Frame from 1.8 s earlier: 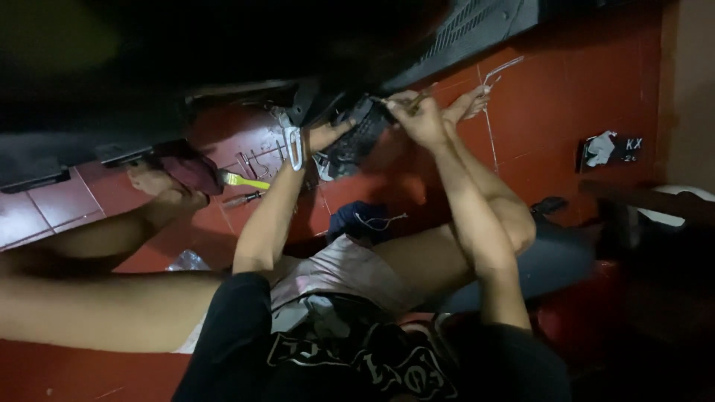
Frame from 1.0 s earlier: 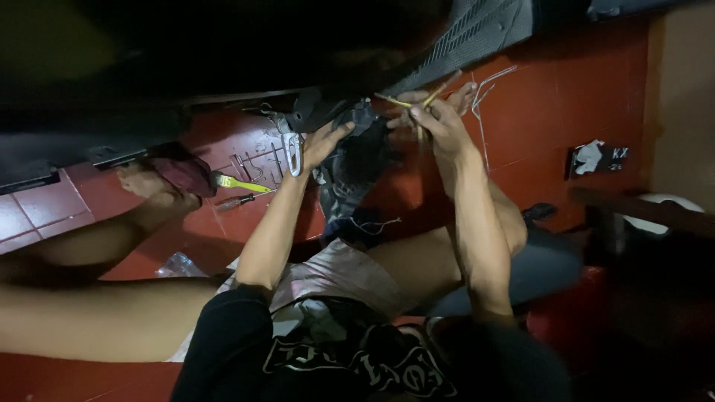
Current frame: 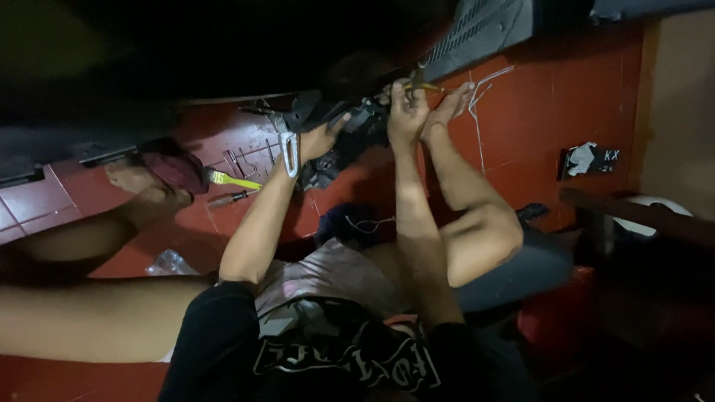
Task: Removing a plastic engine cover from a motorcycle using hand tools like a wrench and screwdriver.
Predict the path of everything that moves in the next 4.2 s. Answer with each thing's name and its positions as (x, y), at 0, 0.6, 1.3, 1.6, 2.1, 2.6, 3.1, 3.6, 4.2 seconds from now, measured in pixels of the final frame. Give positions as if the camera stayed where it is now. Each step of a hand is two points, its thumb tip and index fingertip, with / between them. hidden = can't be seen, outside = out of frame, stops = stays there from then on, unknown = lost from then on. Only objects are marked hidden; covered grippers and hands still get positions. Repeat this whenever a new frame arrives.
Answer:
black plastic engine fan cover: (349, 143) (342, 160) (339, 161) (341, 160) (350, 157) (351, 144) (348, 146) (349, 149) (345, 153)
yellow Y-shaped socket wrench: (417, 84) (416, 99) (412, 99) (413, 98) (418, 113) (414, 111) (416, 114) (413, 113) (405, 117)
left hand: (351, 118)/(344, 105) (350, 116)/(348, 114) (353, 108)/(351, 111) (352, 110)/(351, 111) (357, 114)/(341, 100) (354, 116)/(348, 100) (349, 114)/(347, 99) (350, 114)/(353, 107) (355, 120)/(356, 118)
right hand: (391, 81)/(395, 94) (400, 89)/(397, 95) (396, 90)/(387, 93) (394, 88)/(388, 98) (420, 108)/(414, 107) (396, 105)/(402, 109) (397, 107)/(389, 107) (388, 109)/(379, 101) (382, 115)/(375, 105)

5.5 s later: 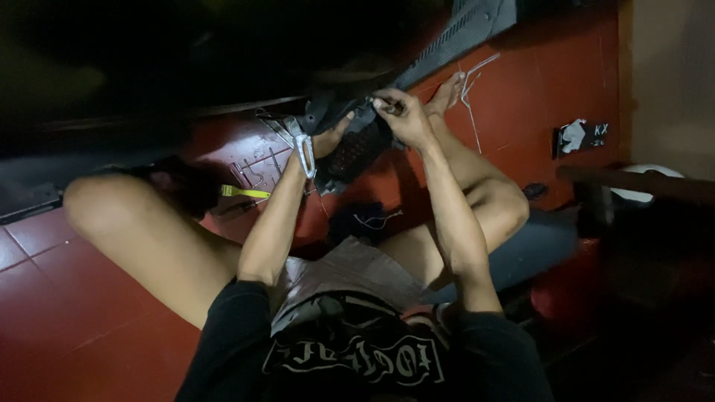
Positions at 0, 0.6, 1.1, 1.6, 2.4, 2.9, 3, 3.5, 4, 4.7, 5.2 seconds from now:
black plastic engine fan cover: (355, 147) (353, 146) (346, 151) (351, 148) (364, 138) (364, 136) (365, 133) (368, 135) stops
left hand: (343, 110)/(350, 101) (347, 110)/(344, 103) (354, 111)/(347, 105) (352, 112)/(348, 103) (366, 105)/(361, 97) (365, 105)/(359, 96) (366, 104)/(361, 95) (362, 113)/(356, 105) (359, 115)/(353, 107) (363, 108)/(353, 96) (364, 105)/(356, 93)
right hand: (372, 102)/(371, 90) (374, 103)/(375, 96) (369, 106)/(370, 94) (370, 104)/(372, 95) (375, 100)/(375, 93) (375, 94)/(377, 95) (373, 94)/(376, 94) (372, 103)/(376, 96) (372, 101)/(373, 97) (381, 105)/(377, 100) (387, 106)/(382, 94)

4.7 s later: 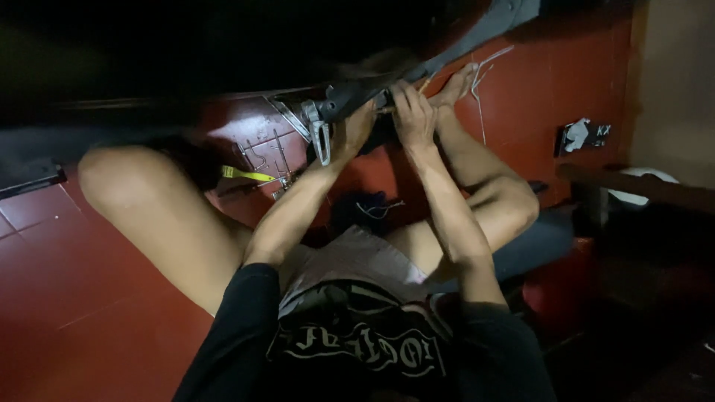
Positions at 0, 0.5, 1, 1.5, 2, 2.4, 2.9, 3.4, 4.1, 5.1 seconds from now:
black plastic engine fan cover: (378, 132) (379, 131) (371, 138) (369, 140) (370, 136) (370, 136) (370, 140) (364, 139) (354, 180) (238, 208)
yellow Y-shaped socket wrench: (404, 103) (409, 92) (409, 93) (409, 98) (418, 93) (416, 96) (416, 97) (413, 105) (411, 133) (338, 150)
left hand: (375, 98)/(365, 84) (377, 95)/(368, 81) (373, 88)/(365, 76) (367, 86)/(361, 75) (365, 92)/(360, 82) (369, 97)/(365, 87) (368, 106)/(365, 98) (368, 108)/(366, 101) (342, 136)/(344, 126) (166, 159)/(166, 164)
right hand: (397, 96)/(393, 91) (402, 97)/(397, 84) (399, 99)/(395, 87) (403, 102)/(394, 91) (404, 97)/(407, 89) (399, 99)/(398, 88) (397, 98)/(395, 88) (406, 122)/(404, 110) (395, 146)/(399, 132) (329, 152)/(332, 149)

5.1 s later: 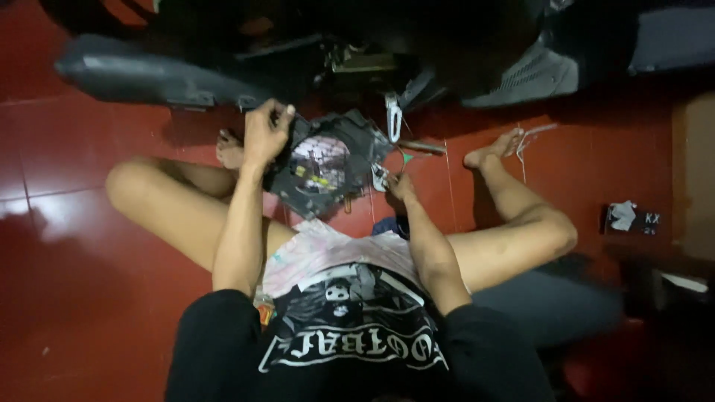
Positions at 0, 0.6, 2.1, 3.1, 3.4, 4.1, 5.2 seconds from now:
black plastic engine fan cover: (322, 165) (322, 167) (330, 173) (330, 171) (328, 173) (340, 166) (340, 166)
small grey part with bolt: hidden hidden (460, 129) (460, 122) (460, 114) (453, 111) (438, 117)
left hand: (291, 110)/(287, 117) (289, 111)/(283, 122) (307, 142)/(303, 145) (299, 147)/(299, 145) (298, 153)/(293, 134) (443, 104)/(445, 103) (439, 104)/(436, 111)
right hand: (386, 179)/(389, 179) (393, 185)/(395, 181) (481, 110)/(451, 114) (483, 106)/(449, 117) (468, 110)/(457, 110) (475, 102)/(462, 113) (454, 107)/(447, 114)

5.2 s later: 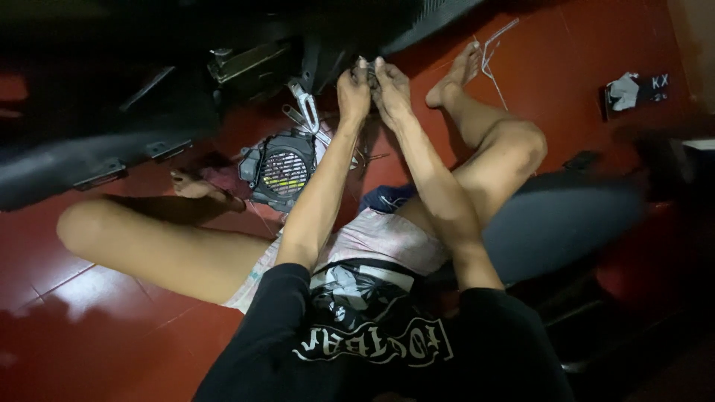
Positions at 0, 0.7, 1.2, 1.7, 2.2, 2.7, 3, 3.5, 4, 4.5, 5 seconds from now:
black plastic engine fan cover: (279, 171) (279, 171) (279, 171) (279, 171) (278, 179) (293, 173) (271, 173) (250, 172) (265, 167) (266, 172) (272, 168)
left hand: (363, 61)/(367, 67) (369, 63)/(370, 60) (370, 64)/(372, 65) (280, 168)/(272, 163) (277, 186)/(255, 187) (276, 185)/(276, 192) (249, 172)/(243, 180) (260, 198)/(248, 208) (286, 201)/(282, 207) (276, 207)/(273, 212) (267, 193)/(268, 194)
right hand: (379, 59)/(375, 70) (387, 60)/(381, 66) (382, 61)/(379, 72) (374, 106)/(379, 106) (347, 181)/(346, 177) (334, 176)/(335, 174) (339, 190)/(338, 184) (325, 200)/(326, 199) (331, 244)/(340, 247) (350, 169)/(345, 175) (355, 184)/(361, 169)

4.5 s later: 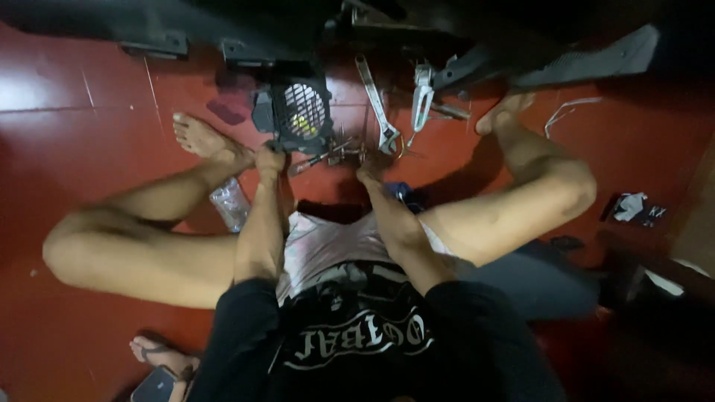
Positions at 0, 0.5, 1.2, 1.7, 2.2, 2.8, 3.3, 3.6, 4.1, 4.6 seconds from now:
yellow Y-shaped socket wrench: (402, 150) (402, 150) (402, 150) (408, 145) (388, 151) (385, 83) (386, 78) (372, 77) (376, 93) (370, 94)
left hand: (281, 145)/(274, 148) (279, 127)/(278, 128) (277, 122)/(271, 122) (277, 133)/(270, 131) (302, 83)/(299, 73) (385, 41)/(375, 33) (380, 43)/(378, 42) (357, 51)/(357, 53) (339, 89)/(345, 91) (335, 66)/(332, 65)
right hand: (372, 147)/(364, 150) (370, 164)/(382, 152) (380, 150)/(391, 147) (394, 146)/(398, 149) (384, 155)/(388, 145) (378, 82)/(377, 71) (381, 65)/(386, 54) (370, 67)/(372, 53) (381, 68)/(376, 59) (364, 79)/(368, 78)

